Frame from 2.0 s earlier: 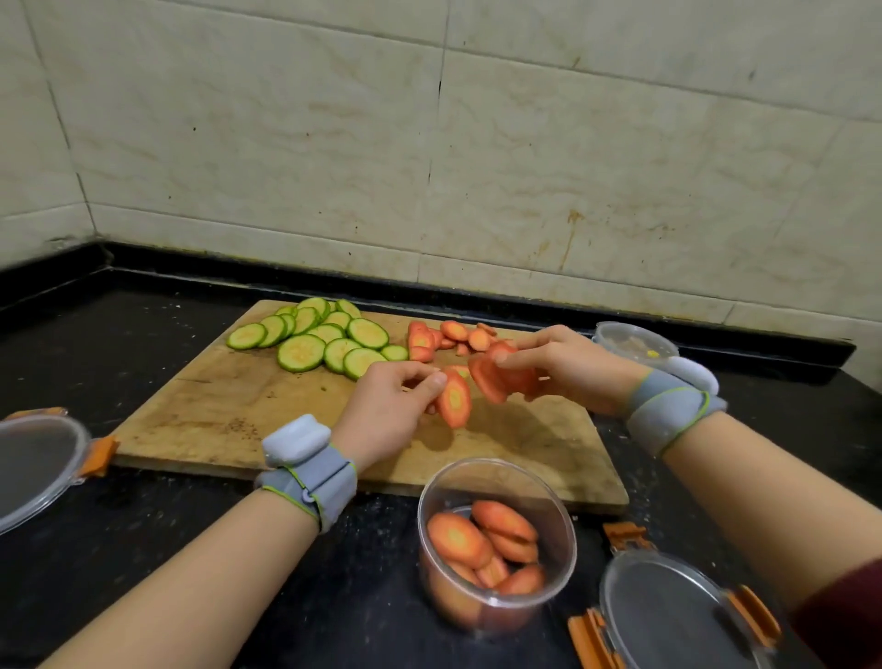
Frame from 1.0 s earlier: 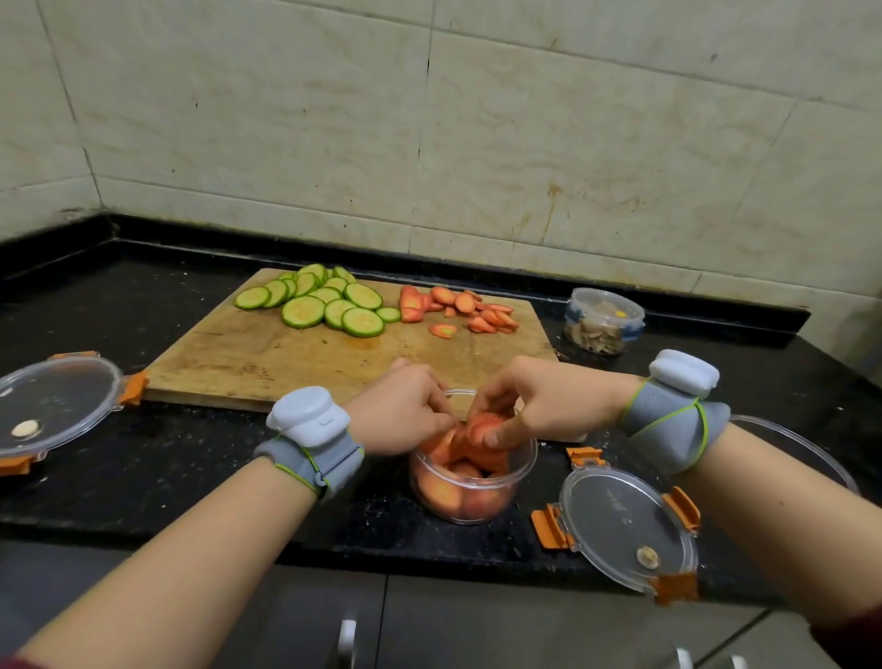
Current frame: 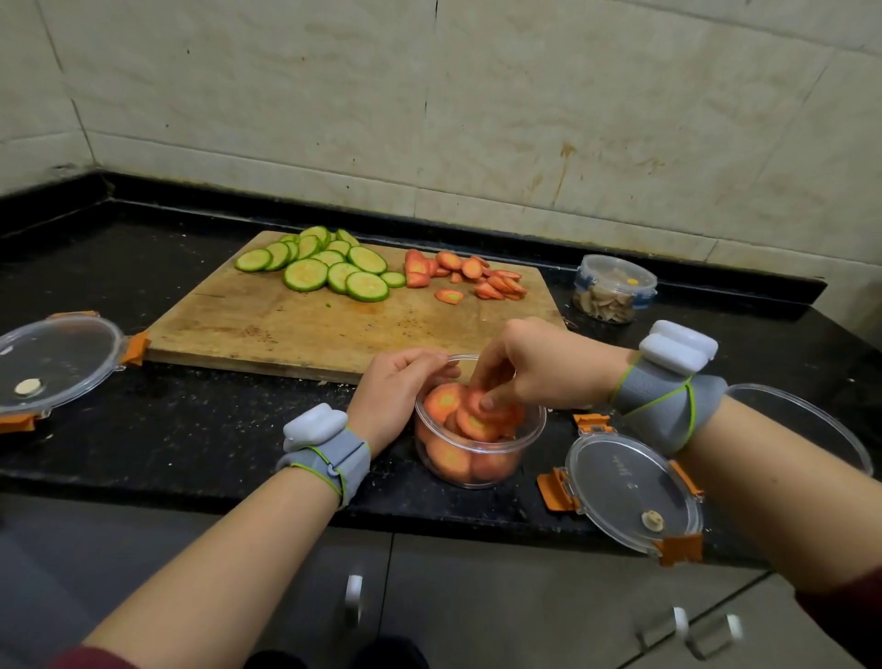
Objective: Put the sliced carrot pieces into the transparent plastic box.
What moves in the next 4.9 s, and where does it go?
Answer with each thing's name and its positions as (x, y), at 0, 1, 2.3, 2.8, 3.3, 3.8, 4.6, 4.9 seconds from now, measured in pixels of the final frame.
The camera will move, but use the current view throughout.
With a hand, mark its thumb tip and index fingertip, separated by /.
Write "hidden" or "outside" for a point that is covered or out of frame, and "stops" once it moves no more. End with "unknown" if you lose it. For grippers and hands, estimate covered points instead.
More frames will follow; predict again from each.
small carrot slice: (449, 295) (449, 295) (452, 298) (465, 282) (481, 264) (470, 363) (467, 370) (467, 388)
bunch of carrot slices: (499, 286) (499, 286) (499, 286) (498, 277) (527, 272) (516, 370) (500, 418) (500, 426)
left hand: (446, 357)/(457, 364) (440, 354)/(459, 363) (460, 294)/(459, 284) (499, 279)/(486, 281) (497, 270)/(481, 278) (469, 374)/(464, 362) (474, 379)/(464, 374) (471, 399)/(464, 386)
right hand: (477, 402)/(464, 392) (487, 412)/(482, 396) (514, 293)/(507, 280) (503, 276)/(504, 279) (533, 264)/(527, 281) (510, 357)/(519, 360) (518, 407)/(506, 396) (508, 413)/(504, 400)

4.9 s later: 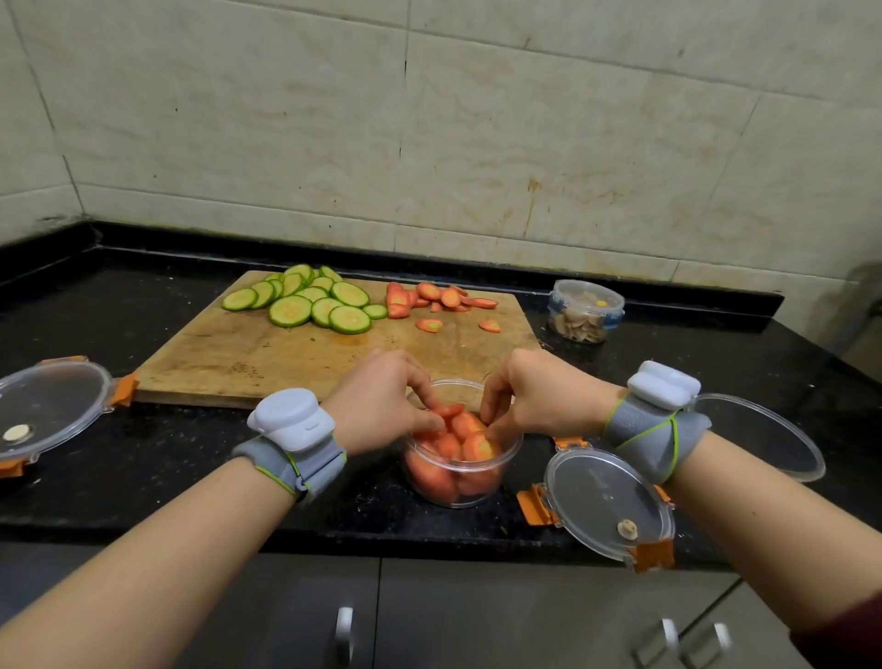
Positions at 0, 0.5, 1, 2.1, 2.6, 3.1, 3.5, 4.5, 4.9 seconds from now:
small carrot slice: (446, 411) (452, 399) (461, 411) stops
yellow-cored carrot slice: (429, 324) (429, 324) (429, 324) (438, 311) (440, 369) (433, 422) (434, 427) hidden hidden
thin carrot slice: (489, 326) (489, 326) (489, 326) (472, 330) (469, 398) (465, 457) (470, 463) hidden hidden
left hand: (449, 421)/(442, 410) (422, 411)/(439, 388) (435, 380)/(439, 382) (437, 306)/(433, 304) (441, 358)/(442, 352) (445, 409)/(450, 399) (447, 407)/(452, 401) (414, 308)/(409, 271) (414, 301)/(422, 279)
right hand: (485, 433)/(481, 421) (460, 393)/(465, 392) (468, 410)/(463, 406) (476, 326)/(474, 323) (476, 391)/(474, 384) (451, 452)/(460, 441) (446, 455)/(459, 438) (446, 296)/(451, 290) (446, 295)/(445, 295)

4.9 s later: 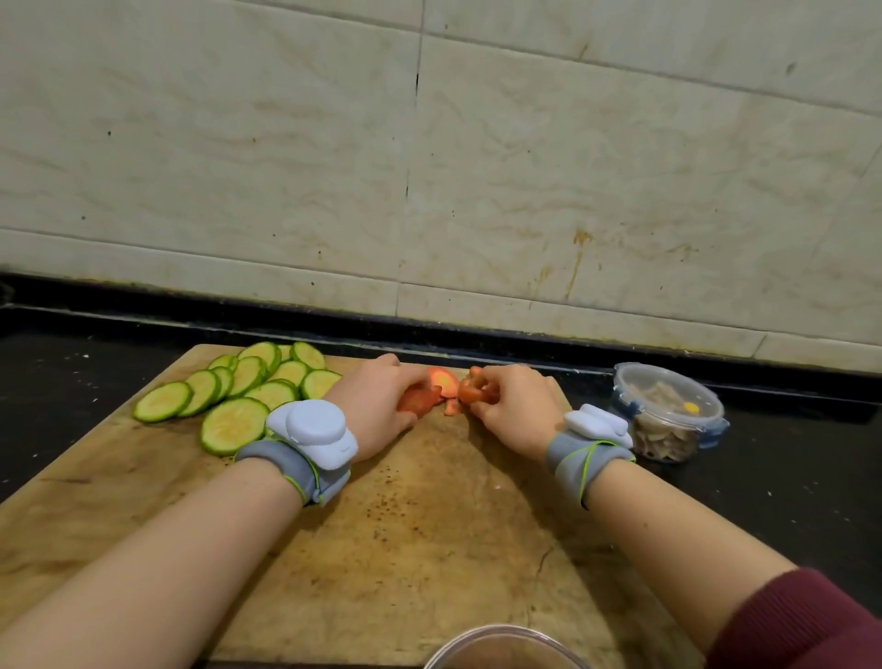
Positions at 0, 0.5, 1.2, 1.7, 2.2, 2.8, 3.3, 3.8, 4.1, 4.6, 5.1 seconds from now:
stack of carrot slices: (419, 399) (445, 456) outside outside outside outside outside stops
bunch of oval carrot slices: (475, 390) (527, 449) outside outside outside outside outside outside outside outside outside
left hand: (422, 407)/(434, 372) (459, 471)/(442, 433) outside outside outside outside outside/(445, 641) outside/(435, 663) outside outside (439, 552)/(431, 572)
right hand: (469, 396)/(467, 395) (515, 458)/(507, 450) outside outside outside outside outside outside outside outside (551, 592)/(561, 578)

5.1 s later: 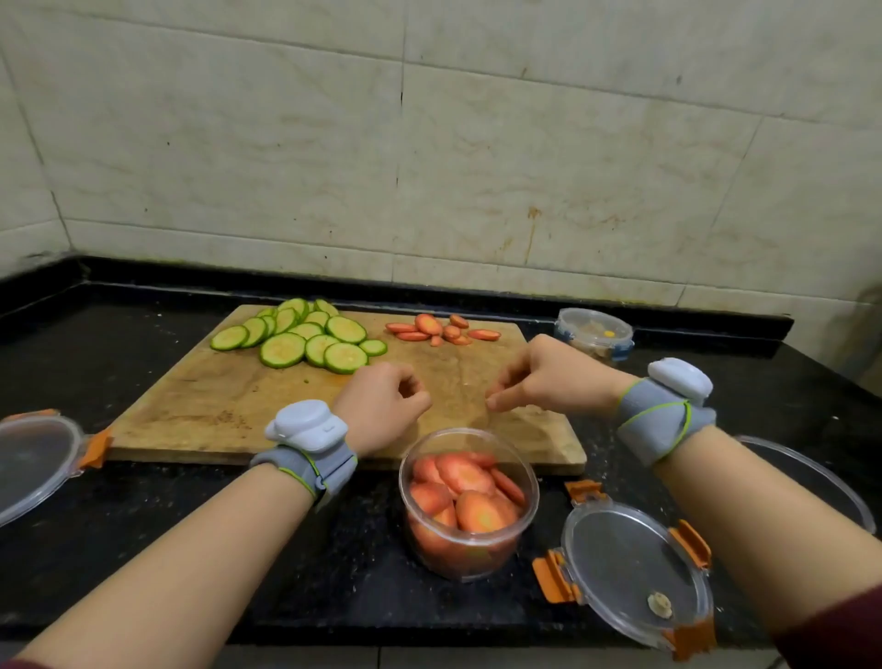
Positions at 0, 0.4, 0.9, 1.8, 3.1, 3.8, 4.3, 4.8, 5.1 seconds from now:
wide oval carrot slice: (429, 324) (429, 324) (436, 314) (442, 427) (446, 507) stops
oval carrot slice: (484, 334) (484, 334) (480, 328) (488, 441) (480, 473) (492, 475) stops
few long carrot slices: (407, 331) (407, 331) (407, 331) (407, 331) (407, 331) (407, 331) (407, 331) (419, 317) (414, 309)
left hand: (424, 394)/(419, 404) (425, 330)/(426, 320) (438, 312)/(431, 309) (445, 426)/(443, 400) (434, 442)/(440, 432) (440, 399)/(433, 417) (411, 336)/(409, 319) (413, 316)/(402, 316) (416, 309)/(401, 320)
right hand: (485, 404)/(493, 402) (499, 336)/(497, 341) (473, 322)/(484, 330) (502, 440)/(502, 428) (465, 483)/(461, 472) (476, 420)/(471, 411) (464, 337)/(455, 328) (445, 327)/(446, 323) (464, 324)/(461, 330)

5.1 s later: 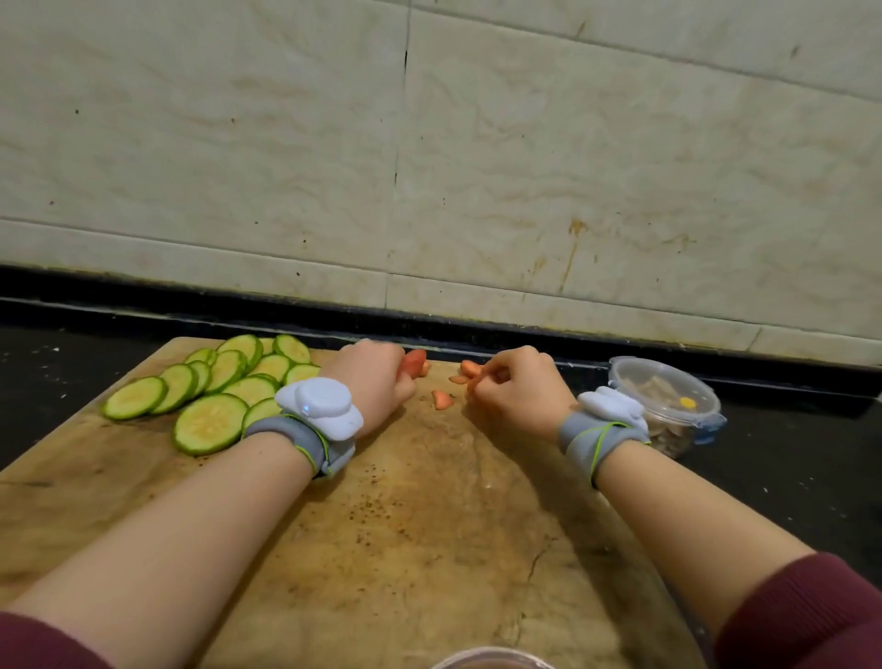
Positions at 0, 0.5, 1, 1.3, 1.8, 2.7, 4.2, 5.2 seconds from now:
few long carrot slices: (412, 363) (419, 504) (430, 624) (430, 613) (427, 626) outside outside outside
few round carrot slices: (475, 386) (532, 557) outside outside outside outside stops
left hand: (414, 361)/(393, 376) (409, 471)/(434, 435) (420, 598)/(458, 569) (421, 600)/(457, 580) (408, 606)/(451, 584) outside/(491, 664) outside (466, 663)/outside
right hand: (483, 385)/(479, 392) (527, 522)/(507, 504) outside outside outside (566, 666)/(544, 639) outside outside

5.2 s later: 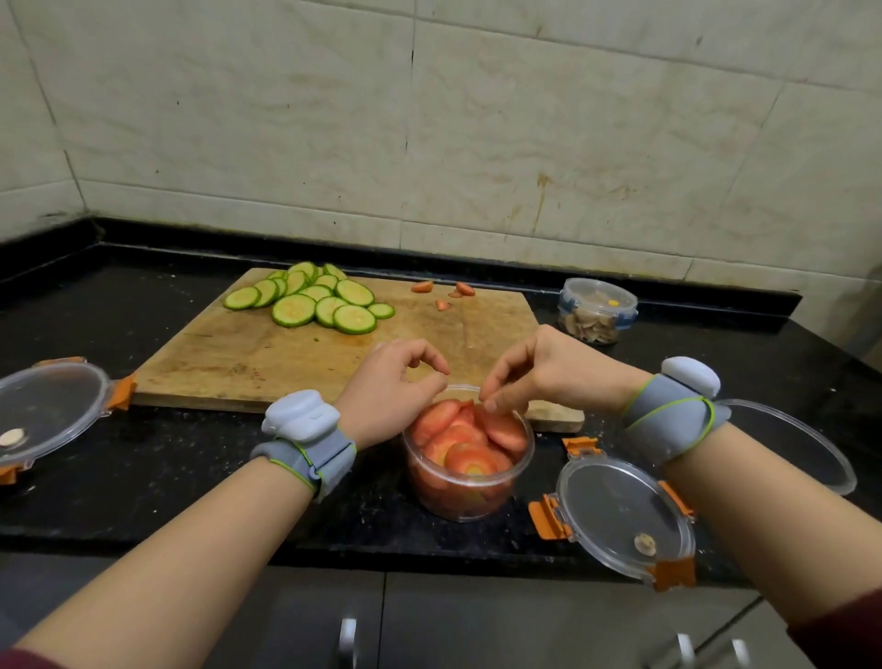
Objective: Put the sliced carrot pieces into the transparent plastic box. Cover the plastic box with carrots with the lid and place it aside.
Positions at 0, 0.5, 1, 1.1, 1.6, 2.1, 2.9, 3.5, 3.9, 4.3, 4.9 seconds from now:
small clear lid with orange clips: (624, 516) (624, 516) (624, 516) (624, 516) (624, 516) (624, 516) (624, 516) (624, 516) (624, 516) (624, 516) (588, 477)
small carrot pieces: (423, 287) (423, 287) (436, 298) (438, 296) (432, 279) (433, 361) (447, 383) (471, 404) (472, 406) (473, 410) (473, 416)
small carrot end pieces: (464, 290) (464, 290) (467, 294) (468, 295) (471, 299) (488, 389) (489, 432) stops
left hand: (448, 378)/(449, 376) (437, 307)/(424, 282) (447, 301)/(440, 299) (445, 298)/(441, 292) (448, 291)/(443, 270) (457, 386)/(447, 352) (452, 392)/(461, 365) (475, 398)/(463, 400) (466, 389)/(459, 398) (584, 426)/(573, 423) (617, 543)/(608, 496)
right hand: (488, 411)/(486, 403) (485, 309)/(484, 301) (454, 294)/(450, 296) (455, 292)/(453, 295) (466, 299)/(469, 300) (486, 406)/(483, 382) (486, 427)/(485, 415) (481, 393)/(479, 392) (490, 394)/(484, 392) (613, 443)/(594, 436) (665, 581)/(646, 540)

